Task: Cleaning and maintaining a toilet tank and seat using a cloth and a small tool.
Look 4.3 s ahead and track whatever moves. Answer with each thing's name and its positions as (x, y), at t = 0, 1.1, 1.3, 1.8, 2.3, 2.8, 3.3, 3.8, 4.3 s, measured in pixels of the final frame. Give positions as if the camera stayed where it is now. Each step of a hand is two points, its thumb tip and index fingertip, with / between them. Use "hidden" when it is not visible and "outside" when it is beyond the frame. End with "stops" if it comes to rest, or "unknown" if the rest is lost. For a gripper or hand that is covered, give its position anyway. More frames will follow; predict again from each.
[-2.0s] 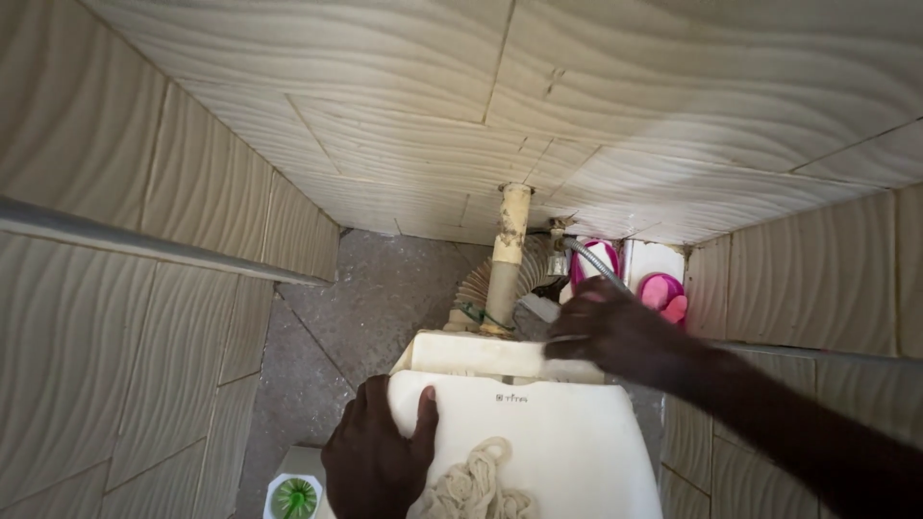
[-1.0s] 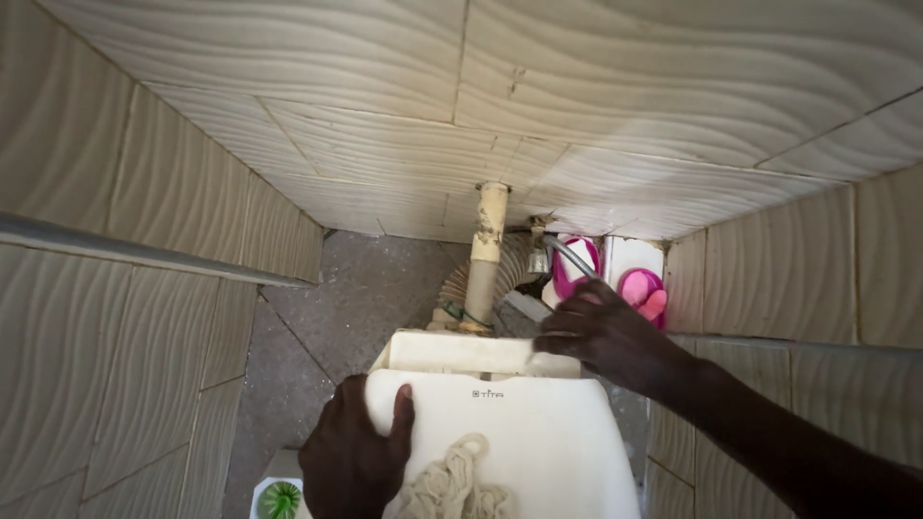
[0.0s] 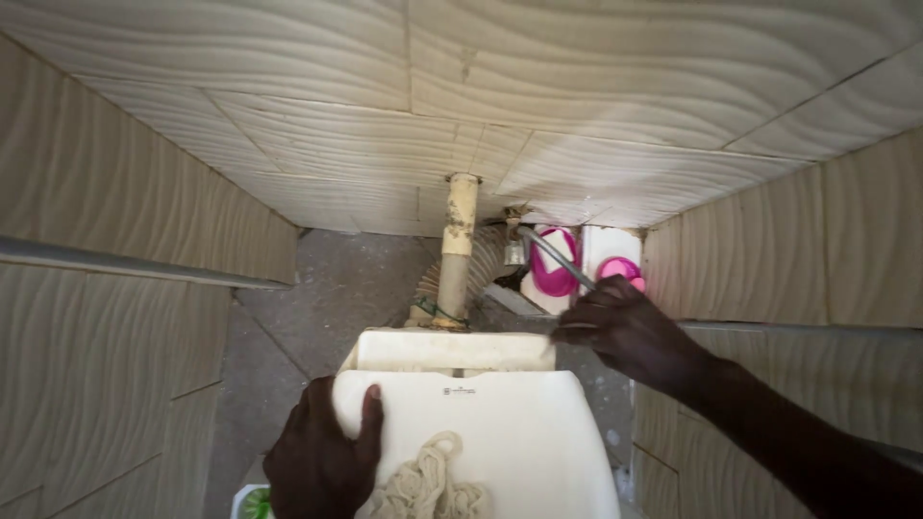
small thin cleaning tool with orange end: (555, 340) (517, 330) (543, 343) (526, 342) (512, 340) (484, 348) (486, 344) (488, 336) (538, 323)
right hand: (595, 346)/(556, 338) (560, 339)/(523, 328) (580, 345)/(544, 338) (567, 348)/(529, 338) (535, 350)/(512, 342) (510, 345)/(488, 344) (534, 337)/(495, 337) (536, 345)/(494, 336) (570, 338)/(538, 328)

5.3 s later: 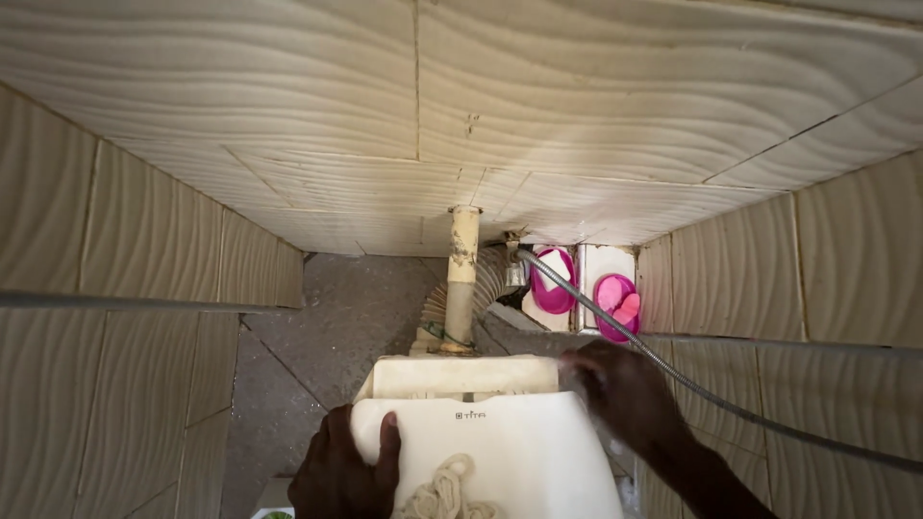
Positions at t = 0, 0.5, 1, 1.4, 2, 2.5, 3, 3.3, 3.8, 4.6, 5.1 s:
small thin cleaning tool with orange end: (565, 366) hidden hidden hidden (389, 356) (406, 320) (429, 302) (389, 340) (383, 335) (393, 317) (387, 321)
left hand: (393, 416)/(355, 411) (395, 419)/(358, 407) (398, 415)/(360, 406) (397, 417)/(359, 409) (388, 415)/(353, 417) (384, 417)/(350, 424) stops
right hand: (577, 381)/(561, 369) (555, 359)/(554, 354) (511, 367)/(515, 343) (449, 373)/(456, 346) (398, 358)/(392, 357) (390, 352)/(394, 350) (420, 337)/(404, 337) (384, 394)/(393, 386) (379, 363)/(378, 365) (394, 355)/(390, 354) (379, 370)/(379, 371)

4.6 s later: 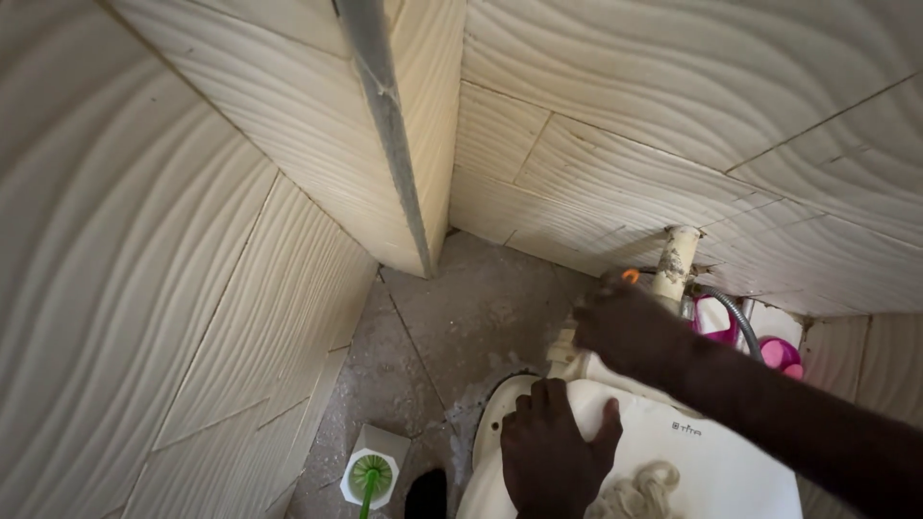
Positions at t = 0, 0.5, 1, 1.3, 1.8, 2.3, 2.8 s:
small thin cleaning tool with orange end: (609, 307) (605, 310) (605, 311) (607, 307) (598, 298) (596, 289) (604, 290)
right hand: (603, 344)/(591, 342) (589, 355)/(580, 354) (582, 355)/(580, 358) (593, 348)/(583, 360) (585, 342)/(590, 342) (571, 330)/(577, 326) (575, 330)/(580, 327)

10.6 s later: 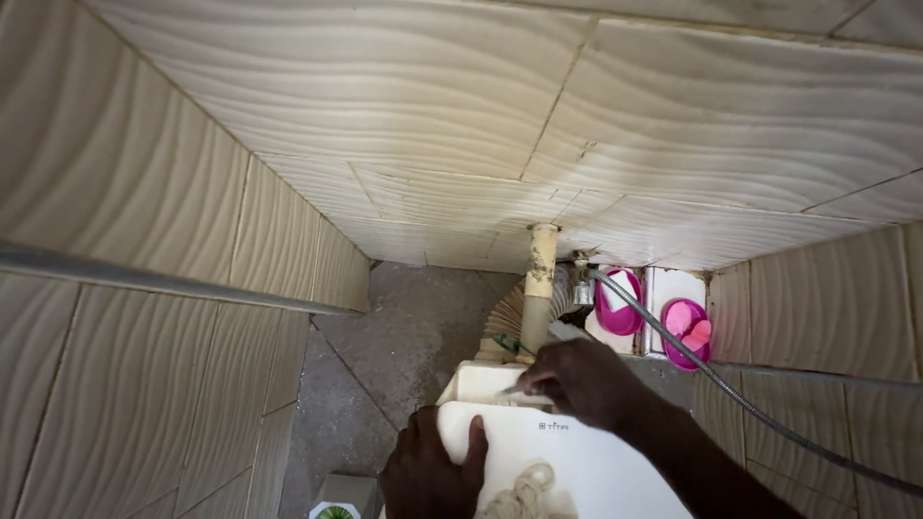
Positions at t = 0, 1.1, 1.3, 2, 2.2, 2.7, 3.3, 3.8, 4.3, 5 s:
small thin cleaning tool with orange end: (516, 388) (486, 362) (547, 374) (588, 381) (597, 373) (571, 380) (586, 394) (609, 384) (596, 372) (628, 403)
right hand: (536, 387)/(520, 380) (499, 383)/(492, 382) (553, 382)/(545, 380) (595, 383)/(583, 381) (603, 377)/(591, 373) (591, 383)/(582, 379) (597, 391)/(588, 391) (621, 389)/(606, 386) (604, 376)/(593, 373) (647, 396)/(632, 389)

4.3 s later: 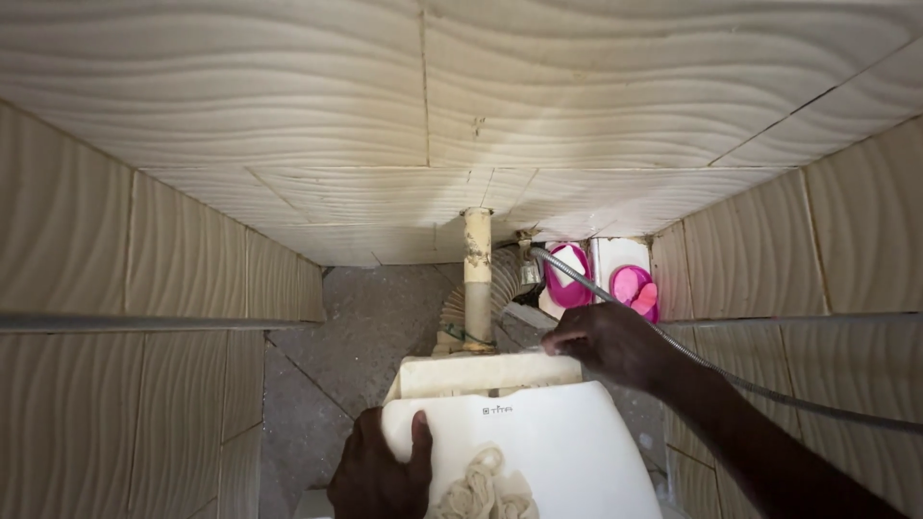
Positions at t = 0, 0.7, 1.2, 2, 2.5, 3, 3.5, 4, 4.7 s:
small thin cleaning tool with orange end: (547, 347) (583, 374) (584, 354) (589, 357) (585, 349) (570, 365) (586, 358) (590, 356) (518, 371)
right hand: (554, 350)/(545, 348) (600, 364)/(586, 359) (602, 363)/(586, 360) (597, 358)/(586, 351) (600, 357)/(584, 348) (589, 367)/(578, 363) (598, 362)/(588, 356) (608, 362)/(594, 349) (535, 366)/(526, 364)

